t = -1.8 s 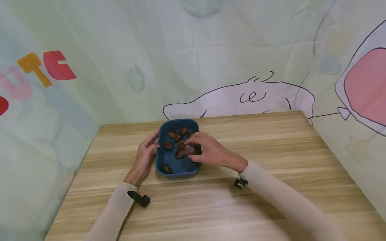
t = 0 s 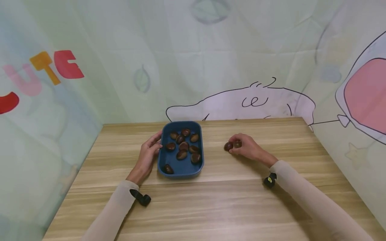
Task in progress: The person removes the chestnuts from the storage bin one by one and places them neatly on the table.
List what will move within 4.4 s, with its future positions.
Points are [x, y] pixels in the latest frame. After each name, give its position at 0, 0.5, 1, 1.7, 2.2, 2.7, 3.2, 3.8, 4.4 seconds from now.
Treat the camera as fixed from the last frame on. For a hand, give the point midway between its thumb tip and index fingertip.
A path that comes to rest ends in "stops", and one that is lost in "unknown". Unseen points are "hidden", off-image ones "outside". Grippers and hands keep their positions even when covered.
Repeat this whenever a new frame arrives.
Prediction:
brown chestnut: [182, 155] [182, 155] [182, 155] [182, 155] [181, 156] [180, 156] [190, 152] [205, 150] [225, 148]
right hand: [221, 146] [212, 142] [192, 147] [176, 154] [174, 156] [174, 157] [184, 153] [199, 149] [219, 148]

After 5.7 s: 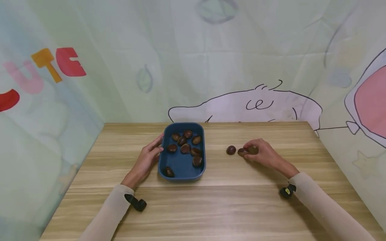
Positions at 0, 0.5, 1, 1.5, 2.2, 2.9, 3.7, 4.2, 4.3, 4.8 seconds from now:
brown chestnut: [197, 161] [197, 161] [197, 161] [197, 161] [196, 159] [194, 158] [205, 154] [226, 147] [231, 145] [250, 145]
right hand: [237, 152] [228, 147] [205, 149] [191, 156] [187, 161] [185, 161] [196, 155] [218, 147] [223, 146] [241, 145]

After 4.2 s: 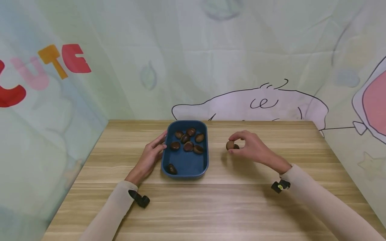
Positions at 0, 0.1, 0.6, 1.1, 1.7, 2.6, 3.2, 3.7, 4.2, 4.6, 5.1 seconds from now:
brown chestnut: [230, 145] [235, 144] [254, 144] [259, 149] stops
right hand: [222, 146] [226, 144] [244, 144] [249, 147] [251, 149] [224, 136] [201, 134] [191, 136] [187, 135] [185, 134] [183, 135]

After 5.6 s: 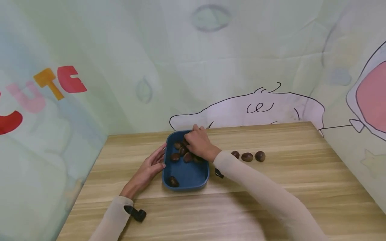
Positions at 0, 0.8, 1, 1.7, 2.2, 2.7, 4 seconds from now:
brown chestnut: [186, 142] [196, 141] [201, 143] [235, 138] [256, 140] [266, 153] [269, 158]
right hand: [182, 144] [188, 142] [194, 144] [227, 140] [248, 141] [257, 153] [259, 153]

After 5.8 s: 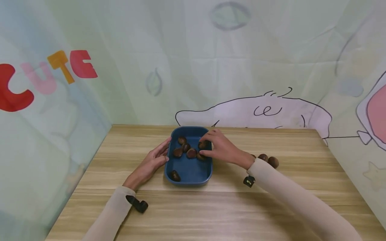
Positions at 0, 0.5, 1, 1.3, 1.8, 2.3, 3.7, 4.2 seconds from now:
brown chestnut: [186, 147] [186, 147] [186, 147] [186, 146] [186, 143] [195, 148] [234, 169] [237, 168]
right hand: [193, 147] [183, 146] [179, 146] [177, 146] [178, 144] [187, 149] [226, 168] [229, 167]

